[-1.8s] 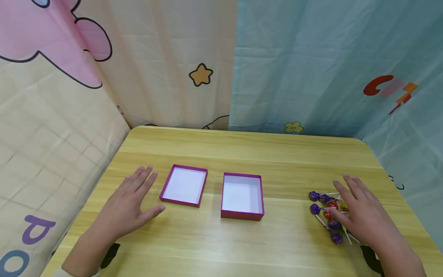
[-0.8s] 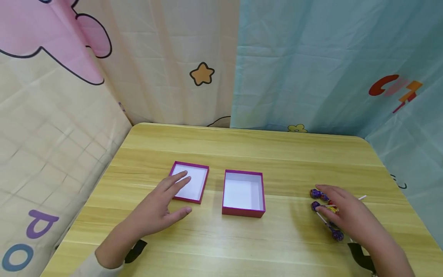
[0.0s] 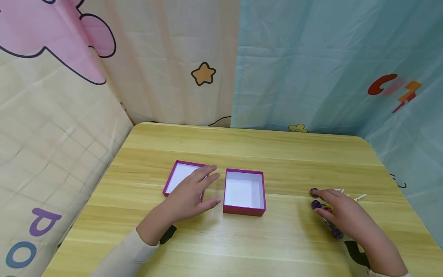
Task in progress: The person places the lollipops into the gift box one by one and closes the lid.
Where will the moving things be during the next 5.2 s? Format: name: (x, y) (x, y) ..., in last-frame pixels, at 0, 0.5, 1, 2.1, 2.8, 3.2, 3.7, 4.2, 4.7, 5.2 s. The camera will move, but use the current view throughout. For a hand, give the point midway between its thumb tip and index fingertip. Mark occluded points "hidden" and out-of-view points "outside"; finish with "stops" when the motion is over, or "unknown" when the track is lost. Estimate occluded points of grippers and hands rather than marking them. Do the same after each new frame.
purple lollipop: (316, 204) (316, 204) (316, 204) (313, 204) (314, 204) (312, 203) (310, 199) (306, 196) (297, 192) (287, 189)
left hand: (218, 189) (228, 187) (230, 190) unknown
right hand: (313, 203) (314, 203) (315, 206) (315, 205) (313, 207) (313, 207) (309, 202) (306, 198) (296, 194) (286, 192)

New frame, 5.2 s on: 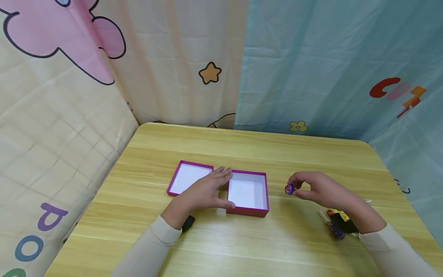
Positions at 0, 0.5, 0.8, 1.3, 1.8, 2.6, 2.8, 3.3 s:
purple lollipop: (290, 189) (280, 185) (275, 184) (265, 180) (254, 177) (241, 181) (240, 184) (237, 191)
right hand: (289, 193) (279, 189) (274, 188) (265, 184) (254, 181) (241, 183) (239, 185) (236, 192)

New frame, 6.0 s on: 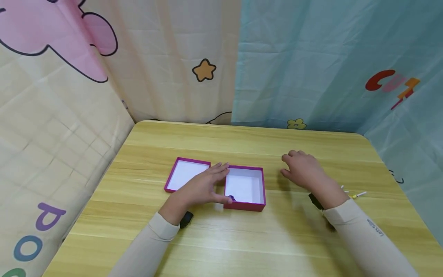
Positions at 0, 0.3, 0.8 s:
right hand: (283, 168) (293, 167) (306, 177)

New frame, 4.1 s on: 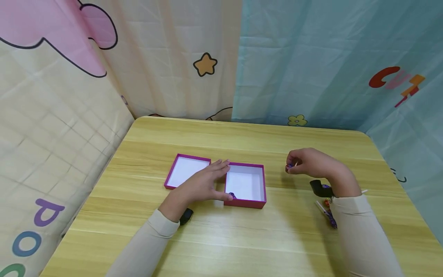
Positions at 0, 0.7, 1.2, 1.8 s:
purple lollipop: (289, 167) (274, 163) (265, 164) (250, 166)
right hand: (287, 172) (273, 168) (264, 168) (248, 169)

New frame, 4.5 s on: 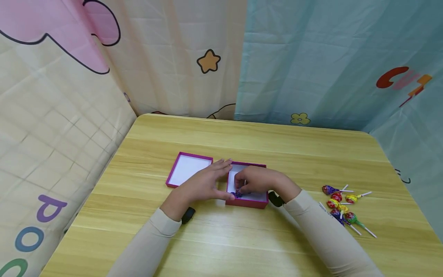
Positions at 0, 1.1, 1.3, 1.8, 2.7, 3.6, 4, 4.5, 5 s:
right hand: (237, 193) (238, 193) (238, 192) (240, 184) (286, 174) (322, 184) (325, 188) (327, 191) (324, 186)

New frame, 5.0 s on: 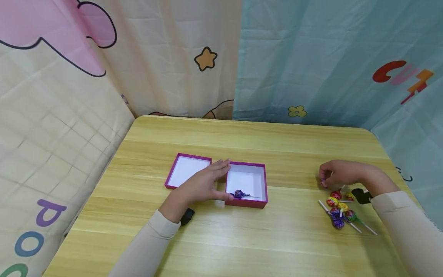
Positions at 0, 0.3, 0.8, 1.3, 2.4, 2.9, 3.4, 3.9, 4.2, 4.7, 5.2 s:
purple lollipop: (324, 183) (320, 181) (307, 175) (290, 171) (257, 169) (244, 178) (235, 183) (231, 186) (230, 187) stops
right hand: (323, 185) (318, 181) (306, 176) (289, 171) (256, 169) (243, 178) (235, 183) (232, 185) stops

